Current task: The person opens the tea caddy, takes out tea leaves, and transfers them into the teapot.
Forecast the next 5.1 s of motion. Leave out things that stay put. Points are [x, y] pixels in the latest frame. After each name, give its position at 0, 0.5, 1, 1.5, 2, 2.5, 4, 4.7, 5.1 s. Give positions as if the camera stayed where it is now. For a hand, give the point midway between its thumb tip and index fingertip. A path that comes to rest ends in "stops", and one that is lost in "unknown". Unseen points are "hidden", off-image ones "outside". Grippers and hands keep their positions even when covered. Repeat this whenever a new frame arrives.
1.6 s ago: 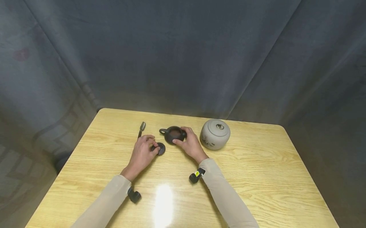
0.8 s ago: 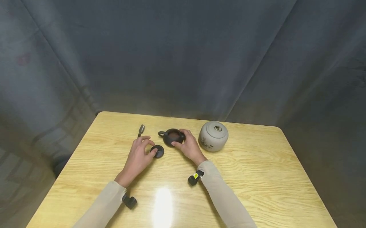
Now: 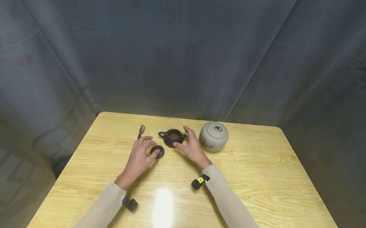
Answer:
grey ceramic tea caddy lid: [217, 130] [217, 130] [217, 130] [217, 130] [217, 130] [214, 129] [213, 129] [214, 128] [222, 116]
left hand: [158, 150] [165, 150] [178, 143] [194, 143] [205, 138] [213, 134] [217, 132] stops
right hand: [181, 135] [184, 139] [195, 138] [209, 131] [219, 129] [222, 128] [215, 130] [217, 131] [223, 123]

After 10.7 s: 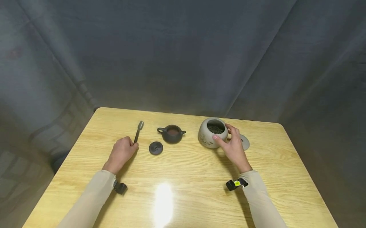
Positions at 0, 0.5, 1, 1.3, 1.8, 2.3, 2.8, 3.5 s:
dark long-handled tea scoop: [138, 134] [135, 131] [132, 129] [138, 123] [165, 123] [195, 131] [202, 127] [210, 129]
left hand: [135, 148] [128, 142] [123, 134] [127, 126] [155, 127] [188, 133] [204, 128] [211, 128]

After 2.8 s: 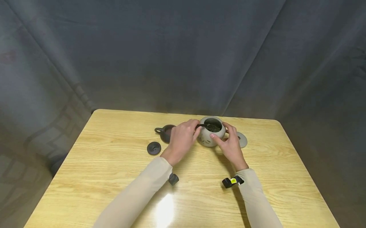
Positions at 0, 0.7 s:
dark long-handled tea scoop: [201, 125] [208, 127]

